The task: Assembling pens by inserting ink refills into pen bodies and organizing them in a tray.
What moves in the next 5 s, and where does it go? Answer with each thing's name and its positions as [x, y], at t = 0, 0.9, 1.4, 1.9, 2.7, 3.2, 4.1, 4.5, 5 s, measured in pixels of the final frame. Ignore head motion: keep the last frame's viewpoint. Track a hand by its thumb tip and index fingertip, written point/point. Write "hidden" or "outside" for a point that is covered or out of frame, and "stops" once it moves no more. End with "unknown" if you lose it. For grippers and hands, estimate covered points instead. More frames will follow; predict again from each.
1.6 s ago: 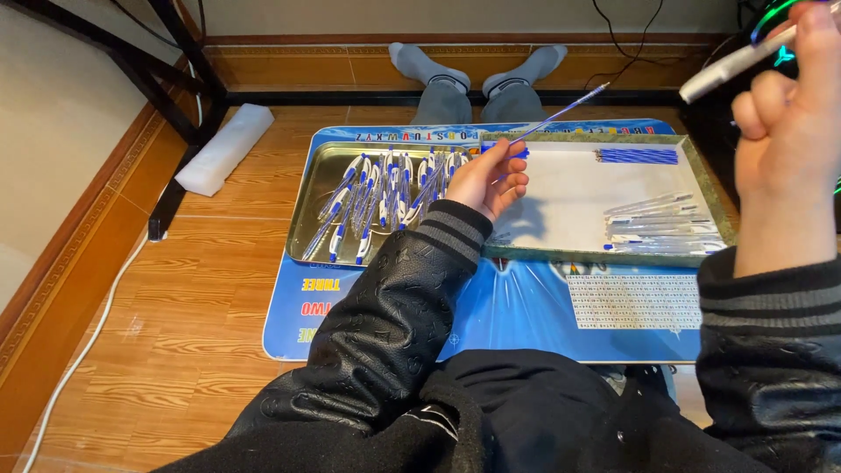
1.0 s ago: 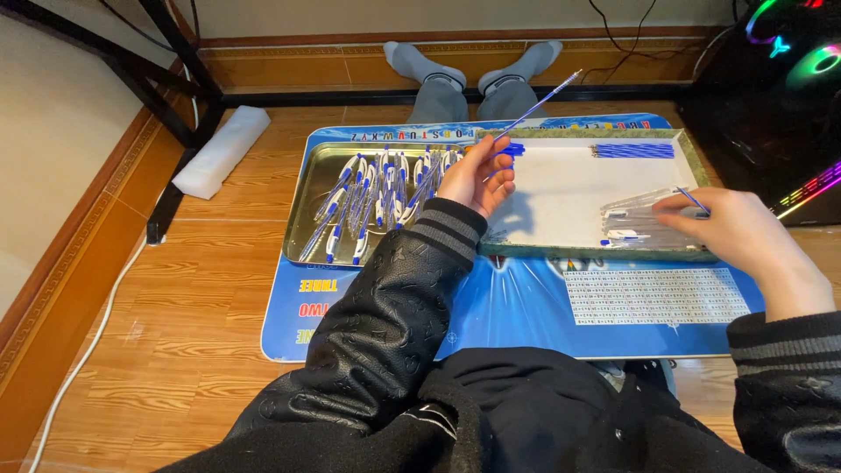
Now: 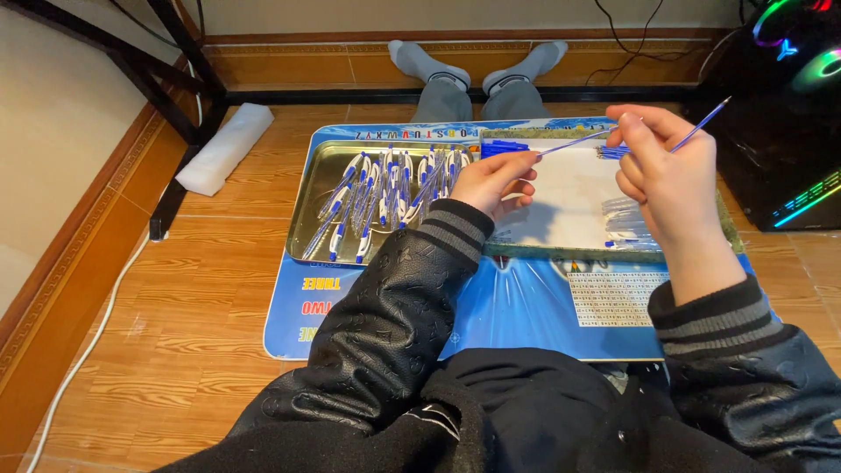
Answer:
blue ink refill: [568, 143] [549, 101] [510, 88] [511, 87] [511, 87] [511, 88] hidden hidden hidden
blue ink refill: [698, 127] [563, 188] [513, 211] [506, 219] [507, 220] [507, 219] [622, 95] [636, 132] [644, 137]
left hand: [529, 156]/[538, 159] [513, 147]/[520, 153] [489, 135]/[498, 141] [490, 134]/[497, 141] [490, 134]/[499, 140] [489, 135]/[498, 141] [547, 180]/[549, 182] stops
right hand: [628, 118]/[610, 110] [564, 175]/[551, 171] [501, 240]/[498, 240] [504, 240]/[504, 248] [506, 238]/[509, 248] [504, 238]/[505, 245] [608, 100]/[611, 91] [638, 140]/[650, 139] [643, 150]/[654, 142]

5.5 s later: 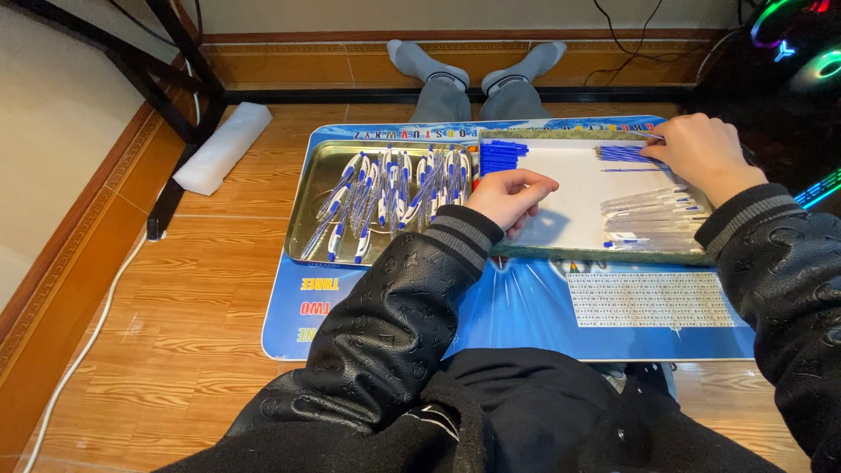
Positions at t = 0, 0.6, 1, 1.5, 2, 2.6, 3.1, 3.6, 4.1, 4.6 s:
blue ink refill: [649, 134] [646, 154] [648, 164] [652, 155] [655, 159] [663, 118] [621, 176] [617, 183] stops
left hand: [548, 184]/[554, 188] [546, 182]/[555, 187] [541, 182]/[554, 186] [542, 182]/[555, 187] [542, 182]/[554, 188] [543, 183]/[555, 188] [544, 181]/[556, 187] [466, 126]/[473, 127] [408, 165]/[391, 154] [393, 170]/[389, 161]
right hand: [643, 153]/[660, 146] [640, 164]/[643, 155] [630, 186]/[636, 178] [641, 167]/[648, 163] [644, 172]/[655, 169] [652, 128]/[629, 150] [624, 153]/[602, 182] [618, 159]/[600, 189] stops

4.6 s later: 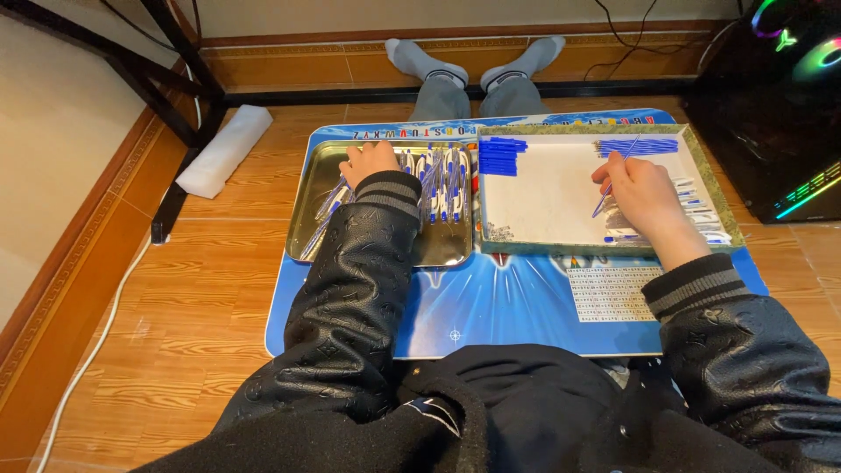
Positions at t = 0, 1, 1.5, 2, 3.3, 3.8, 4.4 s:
blue ink refill: [615, 177] [614, 178] [614, 177] [614, 175] [576, 153] [596, 118] [619, 106]
clear pen with white clip: hidden hidden [425, 98] [487, 137] [524, 151] [550, 147] [547, 173]
left hand: [391, 169]/[387, 160] [395, 158]/[388, 164] [424, 100]/[420, 95] [482, 114]/[484, 112] [514, 129]/[503, 125] [550, 144]/[543, 136] [561, 164]/[560, 159]
right hand: [614, 156]/[594, 184] [613, 159]/[593, 188] [613, 154]/[596, 186] [614, 153]/[594, 185] [551, 140]/[534, 144] [594, 108]/[566, 119] [582, 119]/[564, 121]

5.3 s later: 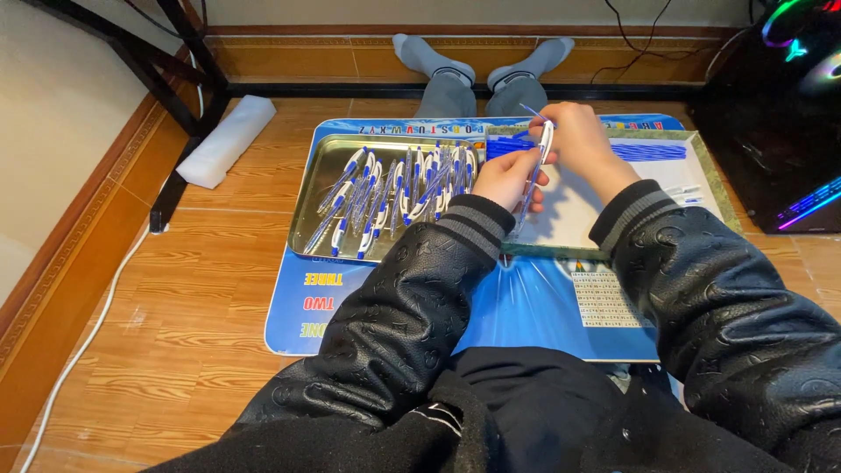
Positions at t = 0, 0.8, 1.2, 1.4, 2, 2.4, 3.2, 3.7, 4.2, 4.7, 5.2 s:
blue ink refill: [531, 110] [523, 132] [508, 132] [506, 133] [572, 124] [656, 114] [826, 26] [692, 193] [695, 193] [653, 107] [665, 94]
clear pen with white clip: [535, 171] [539, 170] [539, 173] [540, 174] [527, 146] [549, 132] [724, 60] [653, 204] [652, 203] hidden hidden
blue ink refill: hidden hidden hidden hidden hidden hidden [564, 132] [537, 116] [539, 115] [575, 142] [534, 116]
left hand: [539, 152]/[549, 161] [543, 151]/[552, 166] [544, 154]/[550, 164] [547, 152]/[553, 163] [537, 133]/[527, 130] [525, 134]/[528, 137] [542, 151]/[553, 151] [523, 137]/[534, 138] [528, 141]/[534, 137] [562, 166]/[566, 164] [529, 146]/[533, 140]
right hand: [536, 134]/[537, 129] [521, 142]/[524, 146] [509, 142]/[509, 142] [506, 143]/[506, 142] [531, 144]/[528, 160] [606, 133]/[599, 125] [781, 5]/[787, 5] [670, 217]/[675, 209] [668, 214]/[687, 212] [604, 110]/[592, 105] [609, 114]/[597, 113]

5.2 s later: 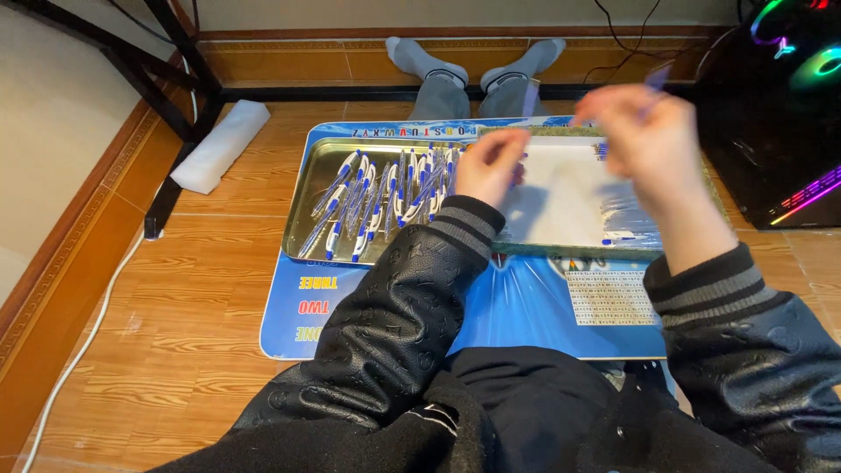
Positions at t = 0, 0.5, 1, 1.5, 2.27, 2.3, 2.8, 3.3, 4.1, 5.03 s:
blue ink refill: [653, 87] [512, 211] [514, 213] [570, 154] [658, 104] [658, 112] [645, 133] [661, 116] [597, 151] [610, 145]
blue ink refill: [526, 112] [478, 102] [479, 102] [494, 103] [579, 136] [583, 137] [628, 155] hidden hidden hidden
left hand: [521, 142]/[525, 136] [482, 118]/[483, 120] [483, 120]/[483, 120] [501, 123]/[495, 123] [558, 178]/[556, 185] [558, 178]/[556, 185] [558, 180]/[557, 185] [556, 178]/[555, 187] [554, 176]/[555, 187] [403, 159]/[394, 158]
right hand: [599, 107]/[587, 107] [508, 235]/[498, 236] [507, 237]/[496, 237] [539, 166]/[536, 171] [647, 123]/[645, 115] [649, 131]/[647, 122] [638, 151]/[645, 145] [650, 130]/[647, 130] [593, 167]/[580, 186] [605, 164]/[589, 182]

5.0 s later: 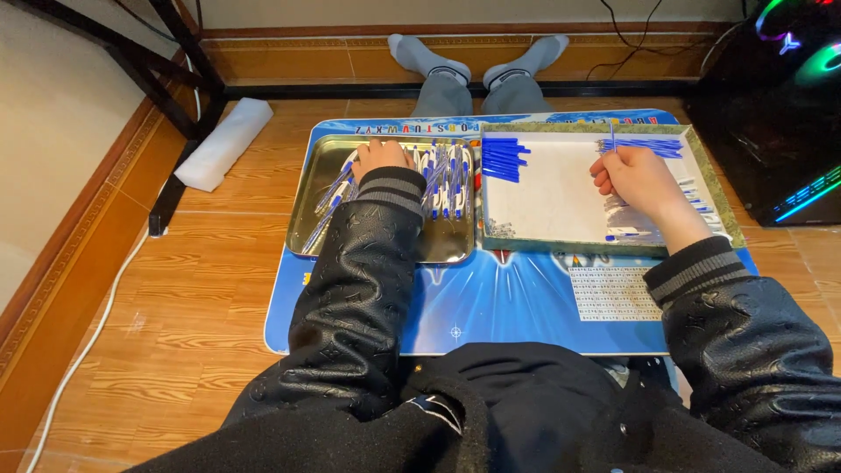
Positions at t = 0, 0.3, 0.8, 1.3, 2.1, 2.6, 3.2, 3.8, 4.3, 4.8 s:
blue ink refill: [612, 141] [614, 142] [613, 139] [613, 136] [607, 92] [584, 146] [575, 148] [568, 145] [573, 136] [617, 115]
clear pen with white clip and blue button: hidden hidden hidden hidden [522, 149] [536, 153] [525, 150] [523, 145] [531, 153] [535, 171]
left hand: [405, 156]/[396, 156] [385, 160]/[379, 156] [364, 161]/[357, 148] [355, 165]/[348, 159] [504, 126]/[500, 113] [523, 137]/[524, 128] [514, 135]/[504, 124] [515, 129]/[506, 116] [536, 141]/[526, 129] [545, 162]/[537, 152]
right hand: [608, 160]/[592, 178] [608, 162]/[592, 180] [609, 163]/[592, 180] [608, 160]/[592, 179] [589, 108]/[565, 145] [547, 131]/[530, 136] [545, 137]/[531, 145] [540, 126]/[523, 131] [570, 124]/[544, 136] [577, 128]/[560, 108]

